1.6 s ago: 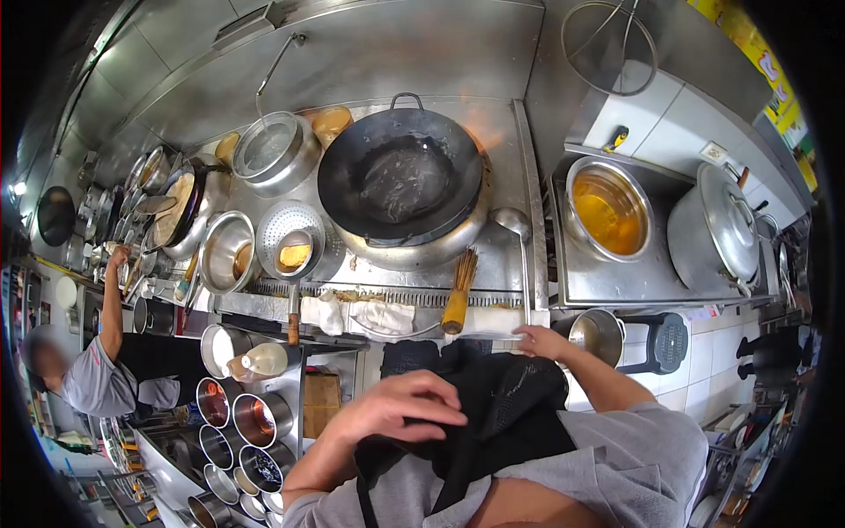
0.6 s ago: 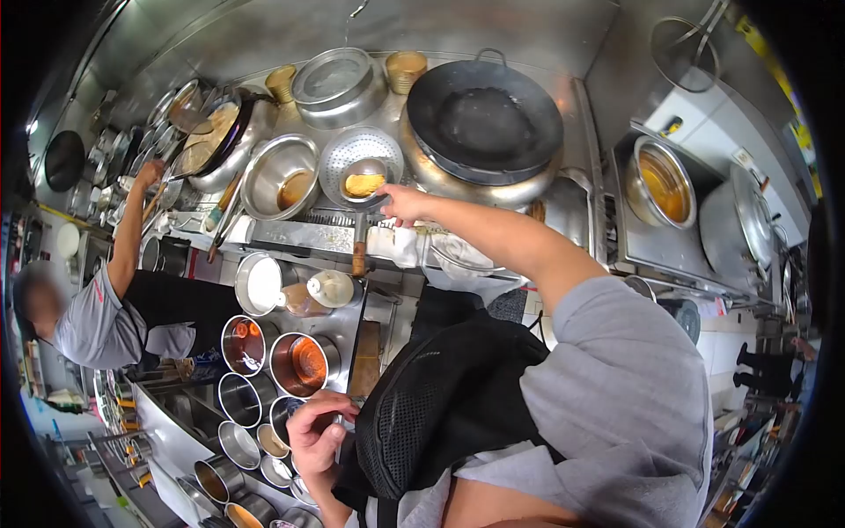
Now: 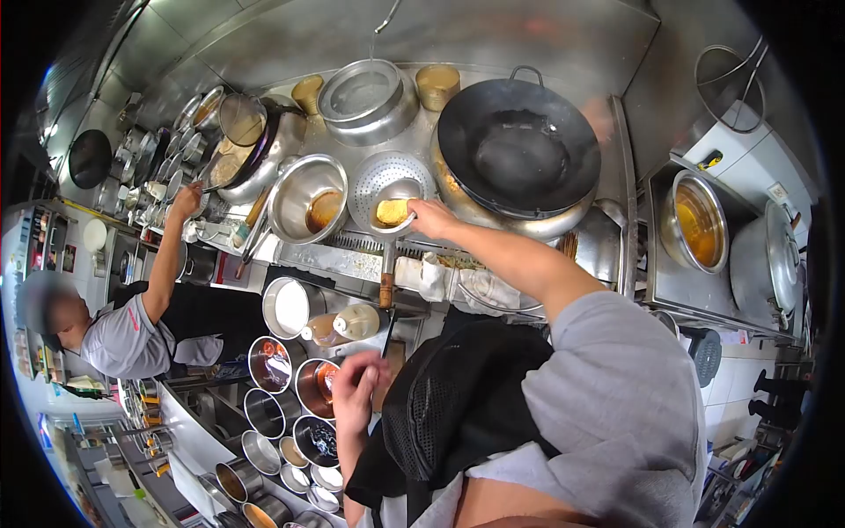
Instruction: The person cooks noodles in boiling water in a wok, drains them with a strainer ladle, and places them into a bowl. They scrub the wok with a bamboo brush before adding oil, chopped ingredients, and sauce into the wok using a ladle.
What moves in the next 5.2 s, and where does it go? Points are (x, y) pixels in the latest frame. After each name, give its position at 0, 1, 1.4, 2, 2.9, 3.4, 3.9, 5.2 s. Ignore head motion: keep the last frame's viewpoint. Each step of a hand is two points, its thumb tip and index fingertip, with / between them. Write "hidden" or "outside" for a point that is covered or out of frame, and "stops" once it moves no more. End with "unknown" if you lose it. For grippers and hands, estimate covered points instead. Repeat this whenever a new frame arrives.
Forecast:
small steel bowl: (392, 211) (504, 310) (536, 297) (530, 290) (507, 316) (440, 282) (457, 244) (390, 204)
bunch of yellow noodles: (392, 211) (503, 306) (571, 289) (531, 293) (509, 314) (441, 280) (459, 244) (390, 205)
long steel ladle with wooden grip: (621, 244) (621, 244) (621, 244) (621, 244) (621, 244) (621, 244) (621, 244) (571, 202)
left hand: (373, 368)/(376, 355) (483, 326)/(482, 323) (517, 317)/(514, 316) (514, 316)/(510, 315) (488, 337)/(487, 333) (432, 309)/(429, 305) (435, 250)/(428, 257) unknown
right hand: (411, 222)/(411, 213) (520, 321)/(525, 299) (597, 297)/(599, 269) (581, 300)/(572, 283) (574, 311)/(571, 296) (604, 327)/(599, 320) (587, 329)/(586, 323) (596, 276)/(597, 246)

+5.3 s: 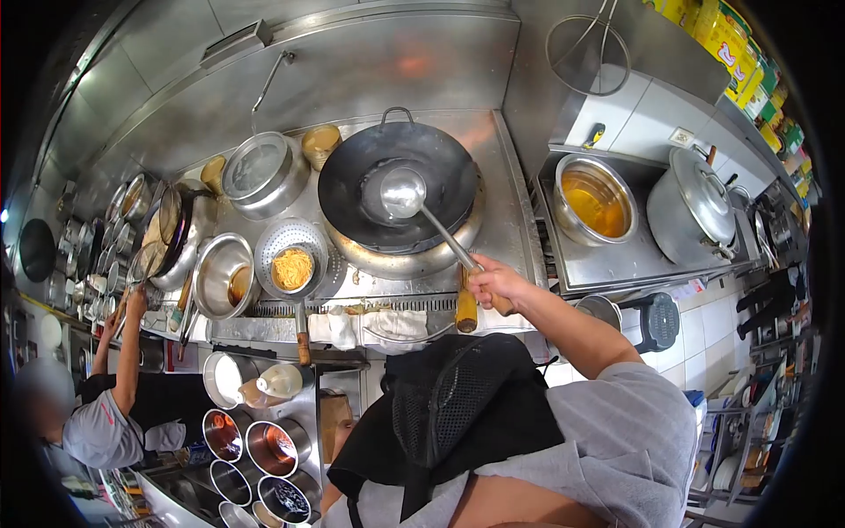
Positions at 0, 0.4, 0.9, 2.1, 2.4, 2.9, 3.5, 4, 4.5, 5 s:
long steel ladle with wooden grip: (441, 230) (441, 192) (392, 154) (335, 107) (441, 101) (269, 152) (260, 153) (389, 88) (520, 171) (526, 256)
right hand: (471, 283)/(464, 257) (492, 269)/(483, 229) (410, 228)/(407, 191) (323, 120)/(320, 118) (414, 137)/(435, 114) (281, 194)/(280, 164) (258, 144)/(260, 145) (378, 87)/(382, 90) (516, 182)/(520, 177) (517, 331)/(532, 298)

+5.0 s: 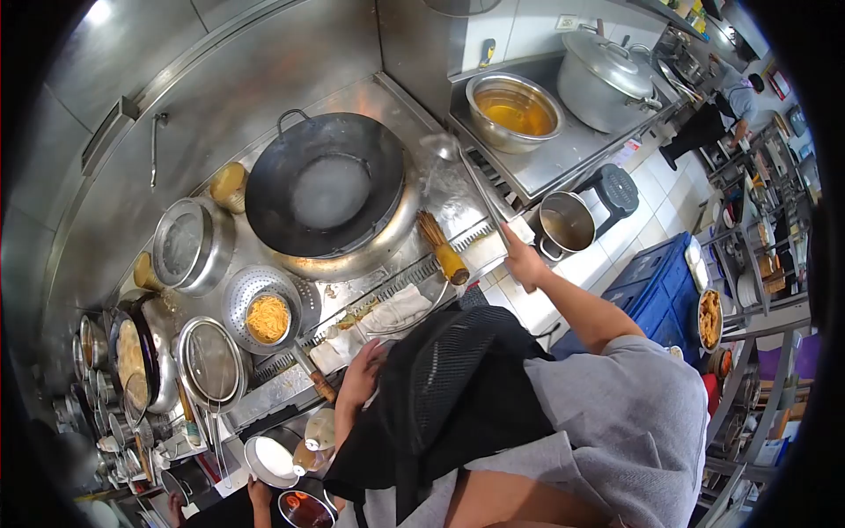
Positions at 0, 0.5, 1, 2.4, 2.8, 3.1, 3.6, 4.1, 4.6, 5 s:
long steel ladle with wooden grip: (478, 187) (471, 213) stops
white hand towel: hidden (398, 389) (418, 340) (421, 363) (438, 347) (424, 341) (418, 326) stops
left hand: (379, 365)/(379, 340) (398, 383)/(390, 375) (447, 357)/(437, 358) (431, 358)/(433, 339) (430, 346)/(436, 328) (433, 350)/(432, 346) (474, 451)/(468, 445) (443, 453)/(439, 449) (456, 462)/(454, 459) (448, 465)/(446, 462)
right hand: (510, 257)/(507, 220) (508, 280)/(494, 259) (482, 316)/(465, 312) (431, 360)/(420, 354) (456, 346)/(448, 342) (496, 378)/(480, 375) (597, 383)/(572, 396) (582, 468)/(550, 469) (564, 492)/(537, 494) (571, 340)/(571, 332)

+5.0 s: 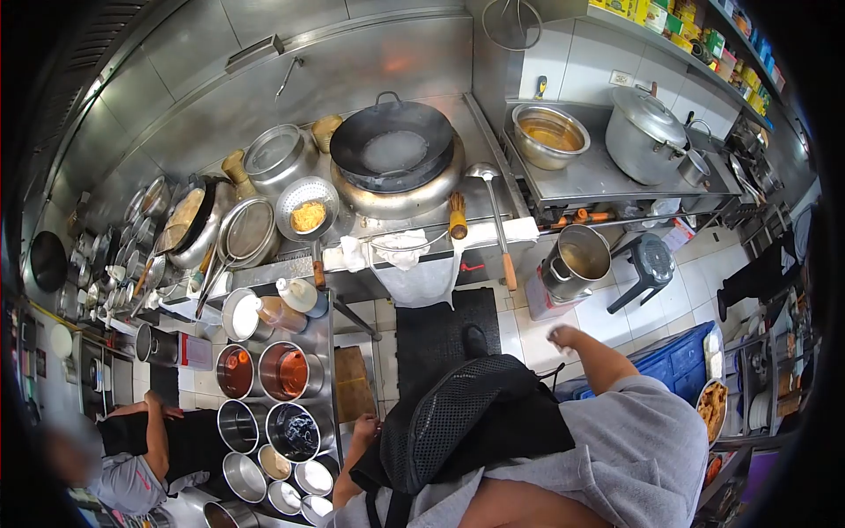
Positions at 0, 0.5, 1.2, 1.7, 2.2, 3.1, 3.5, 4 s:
small steel bowl: (308, 216) (308, 216) (308, 216) (308, 216) (308, 216) (331, 150) (375, 131) hidden
bunch of yellow noodles: (308, 216) (308, 216) (308, 216) (308, 216) (308, 216) (333, 157) (373, 108) hidden
left hand: (380, 418)/(380, 416) (376, 418)/(377, 417) (375, 416)/(376, 415) (383, 381)/(382, 378) (347, 258)/(347, 256) (316, 163)/(313, 164) (360, 140)/(358, 143) unknown
right hand: (543, 337)/(548, 334) (533, 358)/(533, 354) (466, 274)/(458, 265) (447, 245)/(439, 242) (452, 237)/(445, 236) (366, 138)/(360, 134) (373, 72)/(369, 72) unknown

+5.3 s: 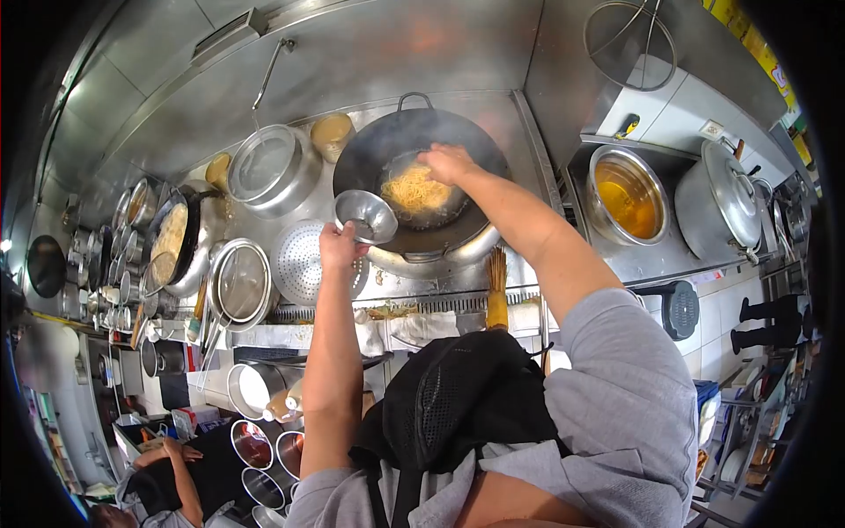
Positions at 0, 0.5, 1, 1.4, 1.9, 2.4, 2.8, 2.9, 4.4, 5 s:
small steel bowl: (364, 218) (381, 282) (340, 365) outside outside outside outside hidden hidden hidden
long steel ladle with wooden grip: (543, 301) (543, 301) (543, 301) (543, 301) (543, 301) (543, 301) (543, 301) (543, 301) (555, 269) (490, 230)
left hand: (352, 220)/(345, 227) (353, 297)/(354, 304) (340, 405)/(345, 408) outside outside outside (439, 527)/(434, 519) (440, 521)/(435, 513) (384, 382)/(378, 368) (366, 340)/(361, 326)
right hand: (428, 165)/(422, 158) (478, 218)/(471, 208) (409, 290)/(399, 291) (400, 431)/(392, 432) (414, 523)/(411, 522) (419, 496)/(415, 494) (516, 389)/(513, 366) (511, 384)/(511, 359) (566, 339)/(576, 328) (531, 326)/(533, 287)

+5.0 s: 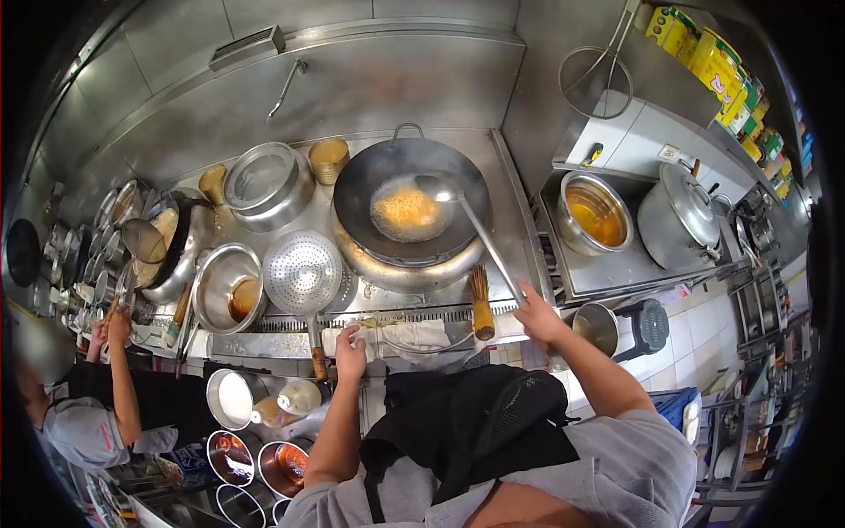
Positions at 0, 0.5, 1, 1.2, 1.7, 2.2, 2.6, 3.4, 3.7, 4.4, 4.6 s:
long steel ladle with wooden grip: (481, 234) (457, 224) (466, 216) (475, 219) (472, 220) (469, 228) (459, 233) (482, 209) (486, 222) (469, 213) (453, 217)
left hand: (362, 341)/(356, 328) (347, 365)/(341, 354) (348, 367)/(336, 357) (339, 365)/(323, 354) (349, 366)/(332, 351) (379, 366)/(367, 352) (372, 378)/(362, 363) (514, 427)/(519, 419) (460, 493)/(462, 480) (408, 392)/(411, 373) (404, 373)/(407, 360)
right hand: (521, 314)/(520, 280) (517, 278)/(502, 244) (511, 274)/(499, 241) (521, 278)/(511, 244) (509, 288)/(503, 253) (510, 295)/(502, 260) (503, 291)/(494, 257) (509, 273)/(507, 241) (516, 287)/(513, 251) (484, 275)/(483, 242) (489, 261)/(480, 237)

